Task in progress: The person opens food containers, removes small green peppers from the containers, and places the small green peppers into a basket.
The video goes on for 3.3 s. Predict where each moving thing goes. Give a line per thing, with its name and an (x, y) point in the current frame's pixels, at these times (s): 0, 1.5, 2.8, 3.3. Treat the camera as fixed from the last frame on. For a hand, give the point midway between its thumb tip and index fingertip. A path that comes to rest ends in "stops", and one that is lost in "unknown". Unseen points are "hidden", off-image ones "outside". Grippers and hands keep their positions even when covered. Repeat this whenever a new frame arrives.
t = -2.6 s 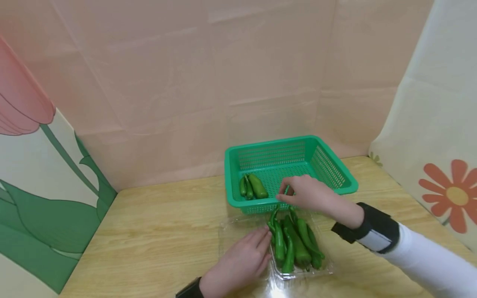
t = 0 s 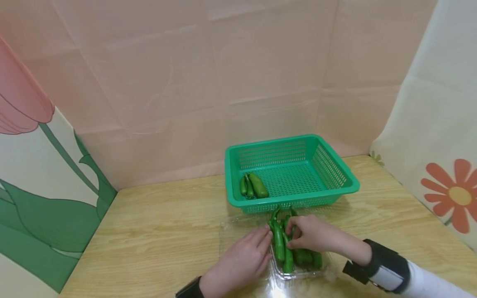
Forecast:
small slender green pepper: (288, 252) (290, 249) (289, 203) (282, 181)
right hand: (299, 242) (299, 237) (300, 189) (293, 168)

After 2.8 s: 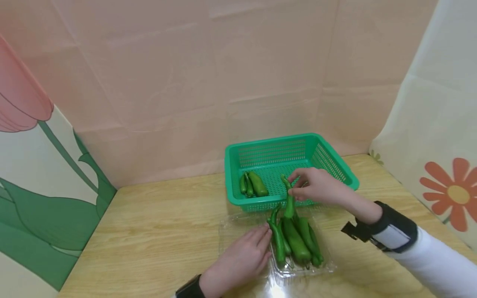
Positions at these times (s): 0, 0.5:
small slender green pepper: (289, 202) (282, 179)
right hand: (300, 188) (293, 167)

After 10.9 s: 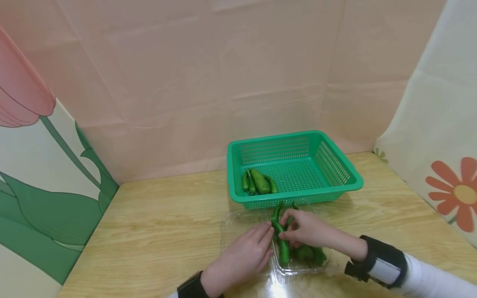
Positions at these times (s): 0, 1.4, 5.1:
small slender green pepper: (284, 244) (284, 204) hidden
right hand: (292, 233) (294, 190) unknown

